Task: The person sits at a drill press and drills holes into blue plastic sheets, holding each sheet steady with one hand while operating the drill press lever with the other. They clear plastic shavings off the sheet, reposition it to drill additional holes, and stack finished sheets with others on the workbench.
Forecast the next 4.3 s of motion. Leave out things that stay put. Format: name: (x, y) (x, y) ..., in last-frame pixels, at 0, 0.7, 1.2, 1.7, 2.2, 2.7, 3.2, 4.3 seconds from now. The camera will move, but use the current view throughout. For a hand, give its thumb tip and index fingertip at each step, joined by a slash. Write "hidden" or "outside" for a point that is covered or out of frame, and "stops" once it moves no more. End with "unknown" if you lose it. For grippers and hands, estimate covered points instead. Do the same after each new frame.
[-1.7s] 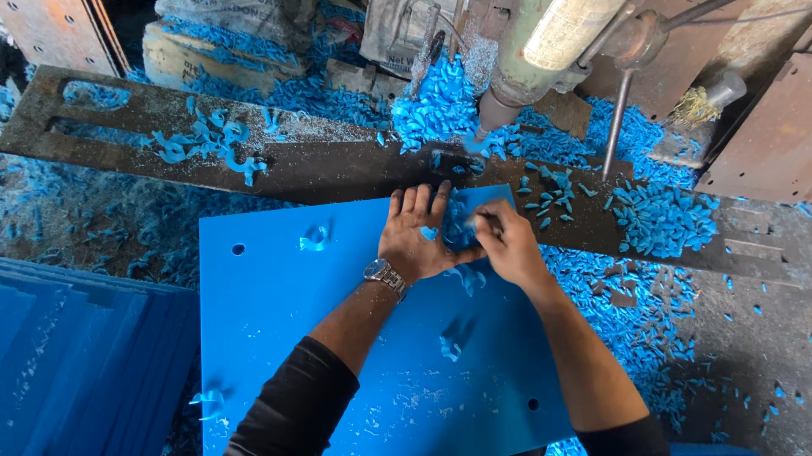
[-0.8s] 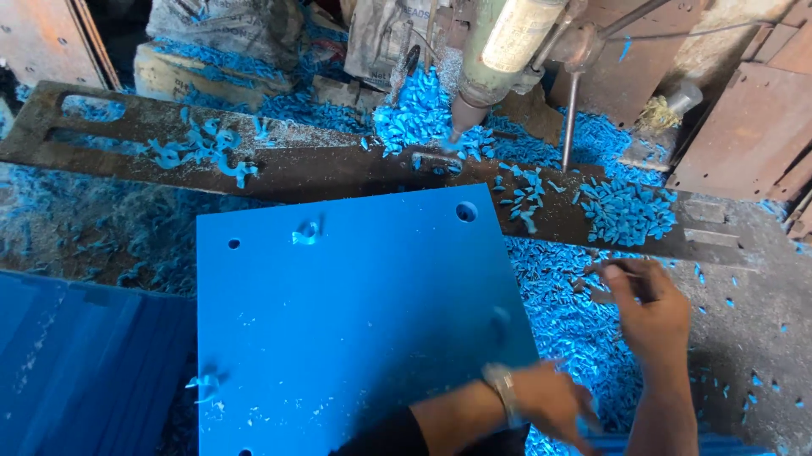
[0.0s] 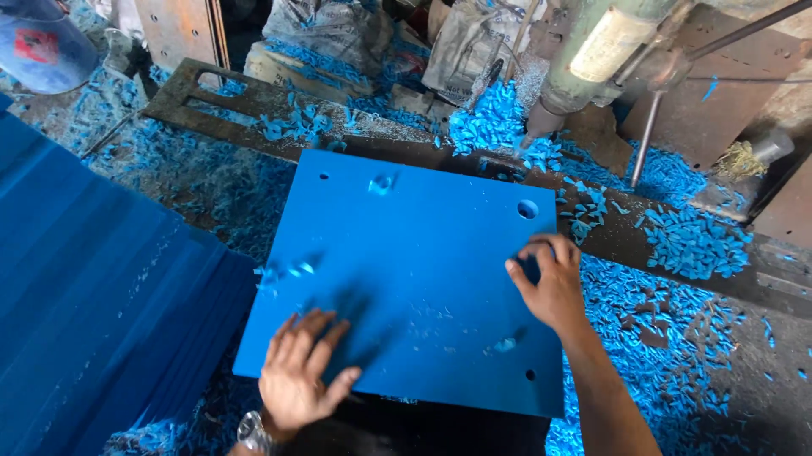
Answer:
blue plastic sheet with corner holes: (409, 279) (396, 275) (379, 297) (386, 325) (414, 304) (428, 285) (428, 281) (434, 281)
drill press feed lever: (736, 34) (736, 34) (736, 34) (736, 34) (736, 34) (736, 34) (736, 34) (760, 37)
left hand: (363, 368)/(346, 325) (332, 322)/(315, 287) (264, 243)/(246, 216) (309, 227)/(301, 198) (362, 190)/(348, 164) (385, 169)/(371, 141) (470, 177)/(445, 138) (485, 182)/(454, 137)
right hand: (507, 266)/(523, 261) (494, 241)/(518, 224) (488, 377)/(508, 339) outside/(492, 454) (527, 438)/(512, 426) (505, 428)/(521, 397) (507, 429)/(524, 398) outside

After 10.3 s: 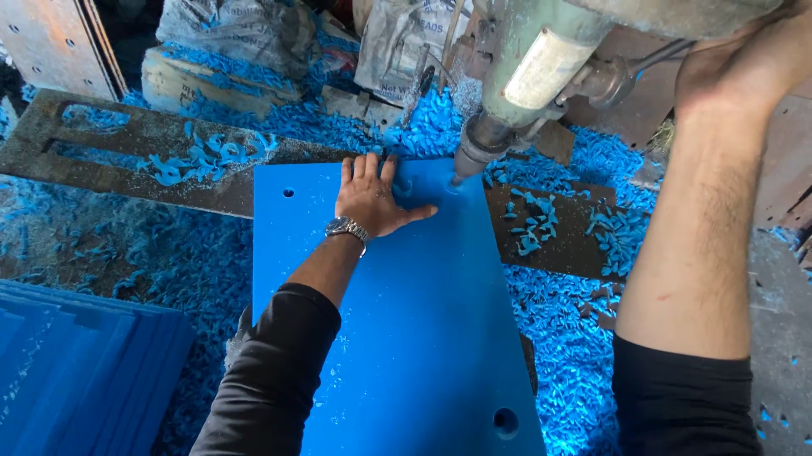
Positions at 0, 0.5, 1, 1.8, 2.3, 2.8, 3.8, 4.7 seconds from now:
drill press feed lever: hidden (668, 55) (672, 56) (671, 54) (674, 60) (670, 64) (673, 71) (667, 83)

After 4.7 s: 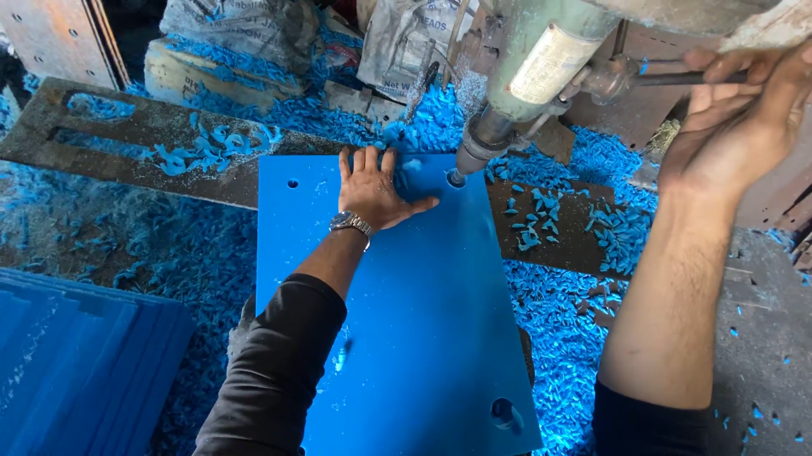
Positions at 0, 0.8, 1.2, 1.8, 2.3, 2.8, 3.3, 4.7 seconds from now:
drill press feed lever: (679, 79) (676, 85) (675, 87) (677, 93) (666, 89) (662, 102) (655, 105) (652, 113)
right hand: (808, 65)/(758, 79) (798, 86)/(749, 94) (795, 95)/(748, 100) (797, 105)/(747, 108) (793, 103)/(741, 100) (776, 117)/(730, 126) (766, 127)/(716, 143) (752, 146)/(703, 161)

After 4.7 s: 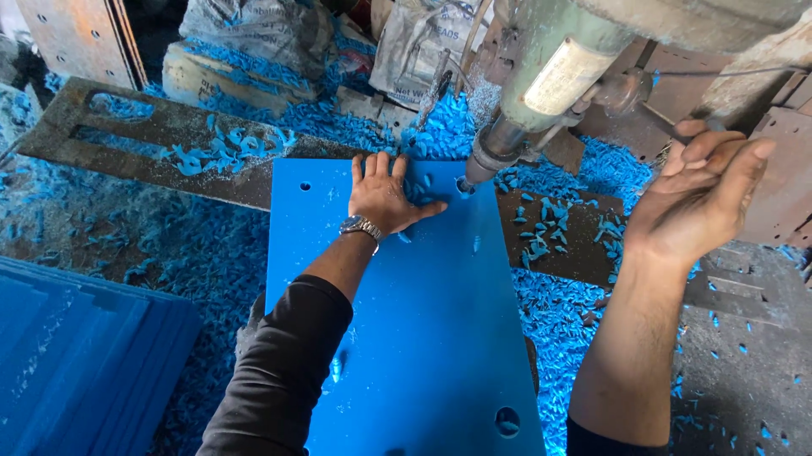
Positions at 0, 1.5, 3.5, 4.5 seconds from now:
blue plastic sheet with corner holes: (398, 317) (400, 312) (350, 373) (335, 356)
drill press feed lever: (669, 127) (693, 59) hidden hidden
left hand: (444, 208)/(401, 157) (446, 208)/(402, 152) (321, 389)/(307, 355) (250, 397)/(233, 375)
right hand: (768, 161)/(718, 175) outside (447, 439)/(452, 411) (507, 271)/(508, 256)

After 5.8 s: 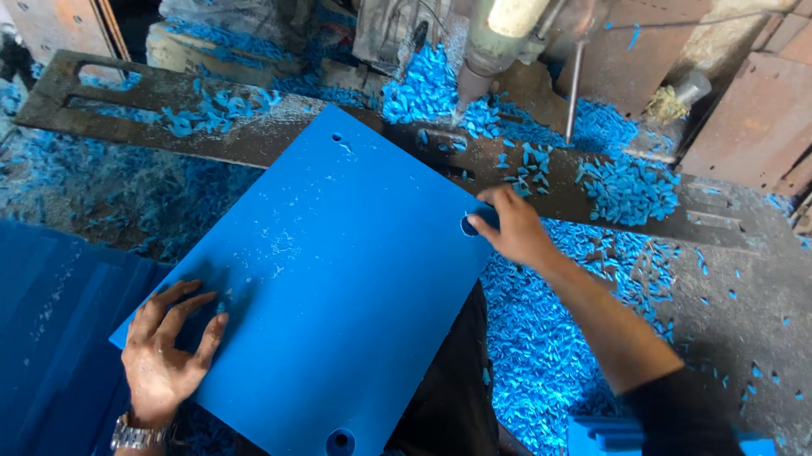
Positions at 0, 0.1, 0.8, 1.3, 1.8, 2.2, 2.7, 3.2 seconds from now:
blue plastic sheet with corner holes: (315, 289) (313, 296) (352, 301) (366, 267) (370, 259) (365, 256) (371, 253) (371, 250)
left hand: (226, 320)/(211, 302) (221, 316)/(205, 298) (228, 234)/(214, 211) (258, 177)/(238, 160) (274, 171)/(251, 147) (401, 176)/(365, 124) (446, 164)/(402, 105) (446, 160)/(400, 108)
right hand: (473, 214)/(484, 197) (477, 234)/(487, 213) (501, 366)/(505, 325) (503, 329)/(508, 290) (508, 322)/(514, 282) (506, 321)/(513, 284) (512, 318)/(526, 271) outside

